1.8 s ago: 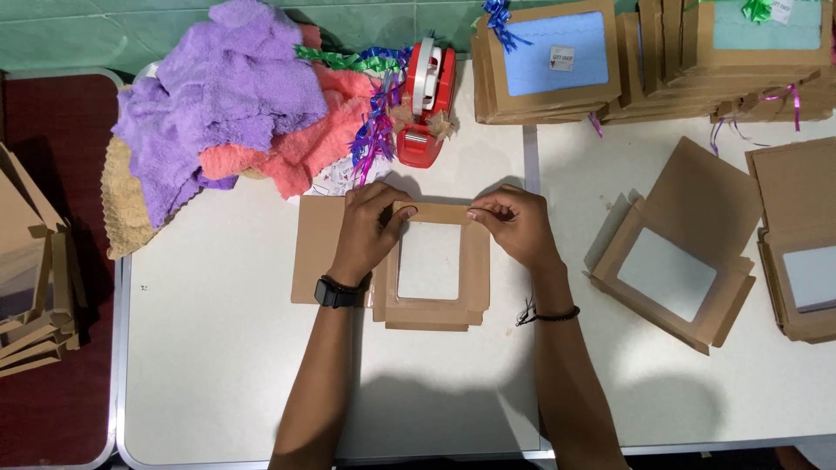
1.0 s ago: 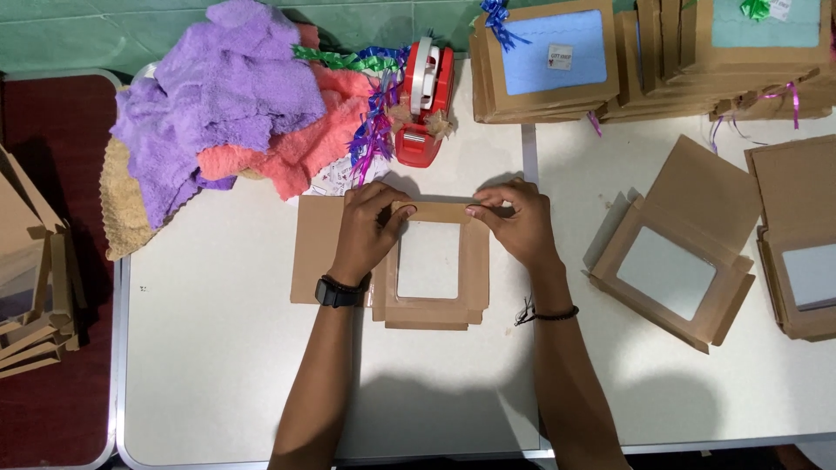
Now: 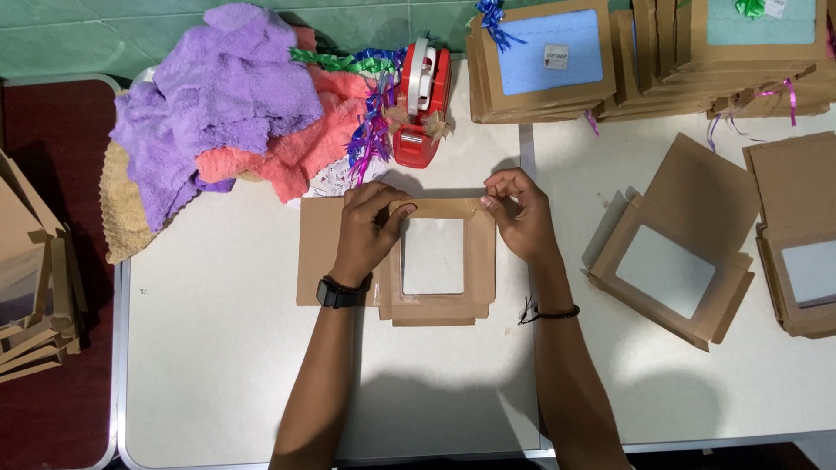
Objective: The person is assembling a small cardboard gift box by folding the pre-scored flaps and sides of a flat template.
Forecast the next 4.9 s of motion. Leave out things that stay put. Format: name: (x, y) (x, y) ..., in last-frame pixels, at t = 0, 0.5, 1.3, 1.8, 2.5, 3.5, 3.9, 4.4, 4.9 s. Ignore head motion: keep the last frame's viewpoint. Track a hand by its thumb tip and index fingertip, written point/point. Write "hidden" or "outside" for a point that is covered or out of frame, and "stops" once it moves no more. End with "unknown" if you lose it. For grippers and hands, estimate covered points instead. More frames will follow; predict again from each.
right hand: (483, 199)/(487, 182) (485, 198)/(486, 178) (486, 205)/(477, 189) (482, 207)/(474, 192) (476, 209)/(470, 191) (478, 205)/(467, 188) (477, 203)/(466, 179) (474, 205)/(463, 180) (474, 205)/(459, 175)

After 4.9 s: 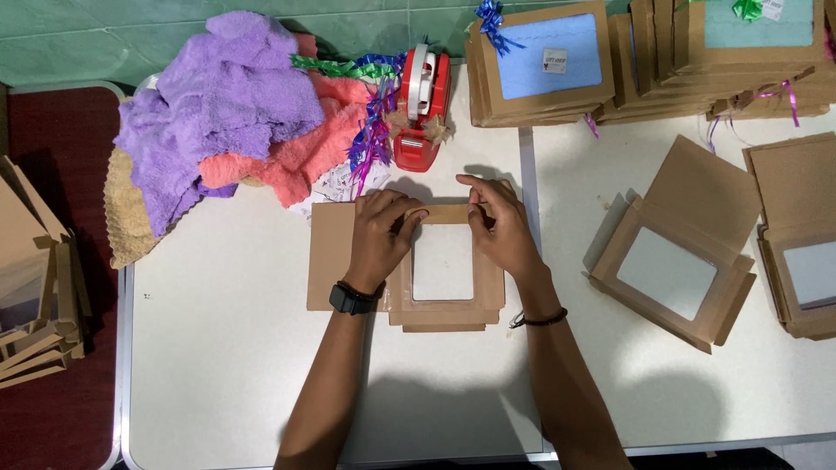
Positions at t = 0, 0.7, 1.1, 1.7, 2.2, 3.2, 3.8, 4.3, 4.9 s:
right hand: (475, 208)/(459, 178) (480, 203)/(460, 185) (485, 200)/(468, 187) (481, 201)/(467, 187) (480, 203)/(471, 188) (474, 204)/(465, 190) (475, 203)/(464, 188) (472, 208)/(456, 190) (468, 210)/(450, 195)

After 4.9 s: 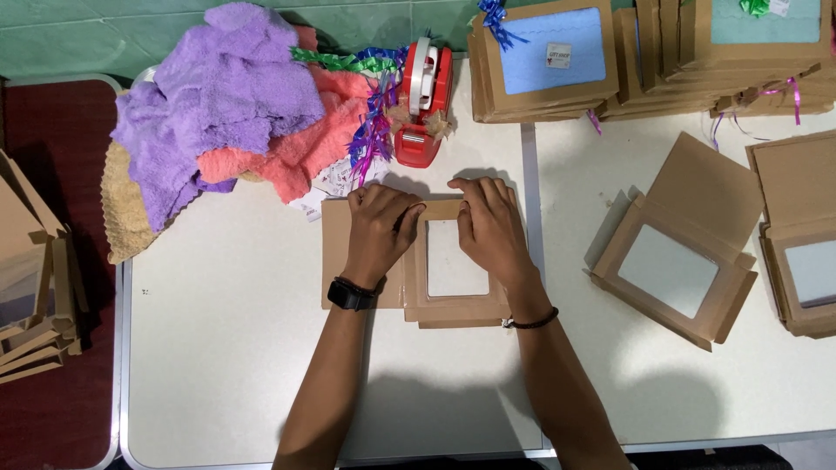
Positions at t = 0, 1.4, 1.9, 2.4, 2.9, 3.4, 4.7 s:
right hand: (468, 207)/(450, 192) (461, 208)/(445, 187) (457, 208)/(443, 181) (454, 211)/(444, 182) (454, 210)/(446, 195) (448, 215)/(439, 193) (446, 213)/(435, 201)

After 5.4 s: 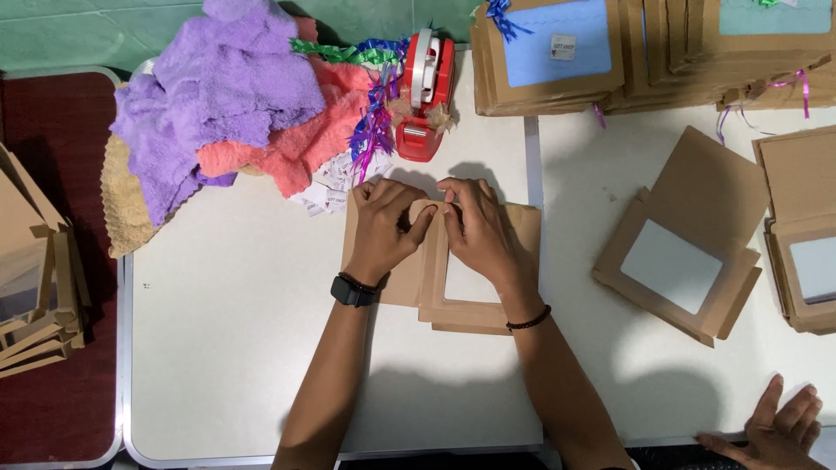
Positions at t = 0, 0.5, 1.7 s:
flat brown cardboard box template with window: (435, 261) (436, 262) (405, 245)
left hand: (435, 207)/(426, 202) (437, 208)/(429, 204) (381, 193)/(385, 192)
right hand: (450, 207)/(440, 191) (449, 207)/(440, 183) (490, 179)/(490, 182)

